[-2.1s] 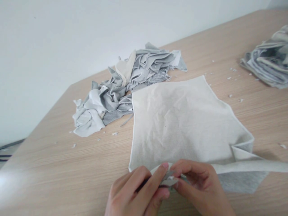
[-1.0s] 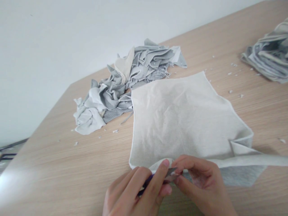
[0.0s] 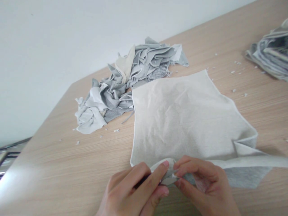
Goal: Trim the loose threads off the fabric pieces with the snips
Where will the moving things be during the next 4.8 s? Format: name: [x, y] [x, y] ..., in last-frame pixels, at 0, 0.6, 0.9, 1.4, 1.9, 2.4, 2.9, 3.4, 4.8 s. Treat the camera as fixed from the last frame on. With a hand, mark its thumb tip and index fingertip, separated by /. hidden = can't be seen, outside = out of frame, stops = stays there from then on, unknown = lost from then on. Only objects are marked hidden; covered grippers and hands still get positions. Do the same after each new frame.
purple-handled thread snips: [162, 179] [163, 180] [163, 178] [153, 170] [140, 171] [124, 167] [117, 162] [116, 162] [119, 170]
off-white and grey fabric piece: [189, 128] [189, 128] [188, 128] [186, 129] [168, 135] [153, 138] [146, 134] [149, 136] [154, 136]
left hand: [161, 186]/[167, 167] [163, 188]/[169, 169] [161, 185]/[169, 167] [157, 167]/[166, 166] [139, 169]/[152, 171] [118, 164]/[129, 183] [110, 159]/[120, 177] [110, 159]/[119, 176] [120, 170]/[128, 159]
right hand: [175, 179]/[175, 181] [175, 177]/[176, 180] [174, 176]/[176, 178] [162, 170]/[165, 171] [140, 166]/[144, 169] [128, 161]/[130, 164] [119, 156]/[122, 160] [120, 154]/[123, 158] [137, 159]/[142, 157]

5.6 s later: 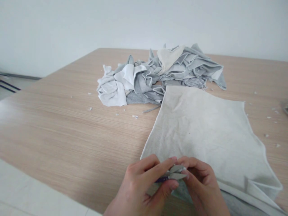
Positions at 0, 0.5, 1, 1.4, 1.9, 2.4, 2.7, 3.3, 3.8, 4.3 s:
purple-handled thread snips: [169, 175] [173, 173] [173, 171] [165, 167] [149, 165] [157, 172] [157, 175] [155, 174] [159, 175] [159, 175]
off-white and grey fabric piece: [207, 147] [206, 145] [204, 143] [204, 143] [203, 142] [202, 143] [203, 143] [205, 141] [207, 140] [208, 140]
left hand: [174, 181]/[180, 160] [176, 178]/[182, 159] [175, 179]/[182, 161] [172, 169]/[180, 162] [153, 165]/[158, 160] [158, 176]/[166, 159] [158, 179]/[168, 161] [156, 179]/[165, 164] [160, 179]/[169, 164] [158, 177]/[168, 165]
right hand: [180, 173]/[181, 170] [181, 174]/[182, 170] [179, 173]/[183, 171] [175, 165]/[176, 165] [169, 162]/[169, 161] [169, 171]/[169, 168] [169, 174]/[164, 171] [172, 177]/[166, 176] [173, 176]/[172, 177] [175, 178]/[172, 180]

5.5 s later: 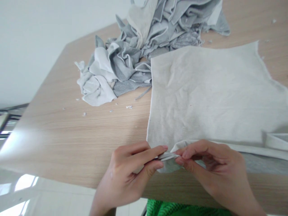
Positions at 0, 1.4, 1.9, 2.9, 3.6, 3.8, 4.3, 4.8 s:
purple-handled thread snips: [161, 157] [160, 157] [160, 158] [160, 159] [154, 160] [148, 156] [158, 161] [159, 159]
off-white and grey fabric piece: [212, 108] [211, 108] [209, 108] [208, 108] [208, 108] [208, 108] [207, 111] [206, 108]
left hand: [160, 161]/[168, 149] [160, 161]/[167, 147] [159, 161]/[165, 146] [161, 164]/[167, 151] [162, 161]/[170, 158] [156, 159]/[164, 153] [160, 163]/[167, 151] [159, 163]/[168, 149]

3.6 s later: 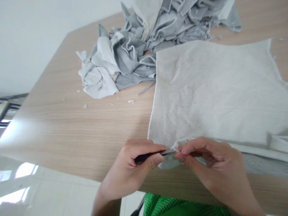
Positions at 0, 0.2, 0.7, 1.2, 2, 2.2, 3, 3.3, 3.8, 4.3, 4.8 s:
purple-handled thread snips: [157, 155] [151, 151] [161, 157] [162, 155] [159, 153] [154, 152] [155, 156] [153, 153] [153, 153] [155, 154] [158, 156]
off-white and grey fabric piece: [217, 106] [217, 105] [215, 109] [215, 105] [215, 104] [216, 105] [214, 115] [210, 114] [204, 122] [189, 113] [183, 114]
left hand: [164, 156]/[173, 154] [158, 155]/[168, 149] [162, 159]/[170, 147] [162, 159]/[171, 145] [161, 156]/[170, 149] [157, 155]/[164, 145] [172, 161]/[166, 168] [167, 158]/[164, 164] [164, 157]/[165, 161] [165, 159]/[160, 167] [169, 163]/[168, 167]
right hand: [178, 154]/[180, 159] [178, 154]/[179, 158] [180, 154]/[180, 161] [180, 155]/[180, 162] [179, 156]/[180, 162] [178, 154]/[180, 160] [162, 157]/[165, 144] [164, 159]/[169, 139] [127, 102]/[135, 110] [154, 166]/[164, 157] [155, 154]/[166, 162]

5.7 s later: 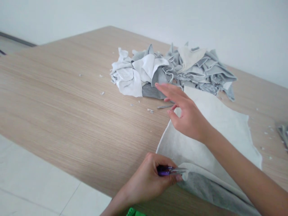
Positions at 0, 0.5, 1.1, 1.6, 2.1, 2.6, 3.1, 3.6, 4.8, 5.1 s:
purple-handled thread snips: [171, 170] [169, 171] [159, 164] [189, 182] [190, 185] [192, 186] [191, 187] [189, 186] [175, 176] [174, 169]
off-white and grey fabric piece: [209, 150] [210, 140] [220, 142] [220, 140] [220, 140] [219, 139] [217, 140] [218, 140] [215, 137] [216, 138]
left hand: [183, 178]/[177, 185] [181, 178]/[180, 182] [177, 183]/[174, 163] [196, 189]/[196, 174] [199, 193]/[194, 177] [201, 197]/[188, 186] [199, 192]/[187, 186] [193, 191]/[188, 186] [183, 178]/[181, 184] [178, 171]/[181, 173]
right hand: [167, 109]/[155, 94] [194, 179]/[195, 162] [184, 180]/[186, 176] [192, 189]/[193, 196] [190, 190]/[196, 198] [190, 190]/[197, 200] [189, 193]/[195, 201] [189, 194]/[194, 201] [184, 181]/[187, 190] [183, 185]/[186, 191]

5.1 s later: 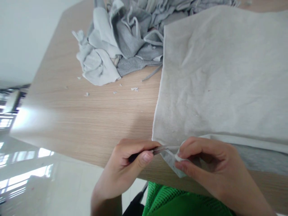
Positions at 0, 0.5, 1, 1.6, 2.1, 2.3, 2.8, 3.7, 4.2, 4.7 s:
purple-handled thread snips: [155, 151] [162, 168] [167, 168] [169, 169] [168, 167] [163, 167] [168, 164] stops
off-white and grey fabric piece: [224, 87] [219, 89] [219, 88] [219, 90] [221, 89] [224, 88] [228, 89] [229, 88] [228, 89] [226, 89]
left hand: [159, 154]/[169, 152] [168, 179]/[171, 153] [175, 181]/[177, 156] [175, 182]/[176, 157] [173, 177]/[174, 158] [171, 177]/[171, 154] [174, 172]/[175, 153] [174, 174]/[175, 149] [174, 175]/[175, 151] [173, 176]/[175, 154]
right hand: [176, 163]/[179, 169] [177, 173]/[181, 174] [179, 175]/[183, 176] [179, 183]/[183, 178] [179, 182]/[185, 177] [179, 181]/[183, 173] [178, 181]/[181, 176] [180, 169]/[174, 164] [182, 174]/[179, 171] [182, 177]/[181, 172]

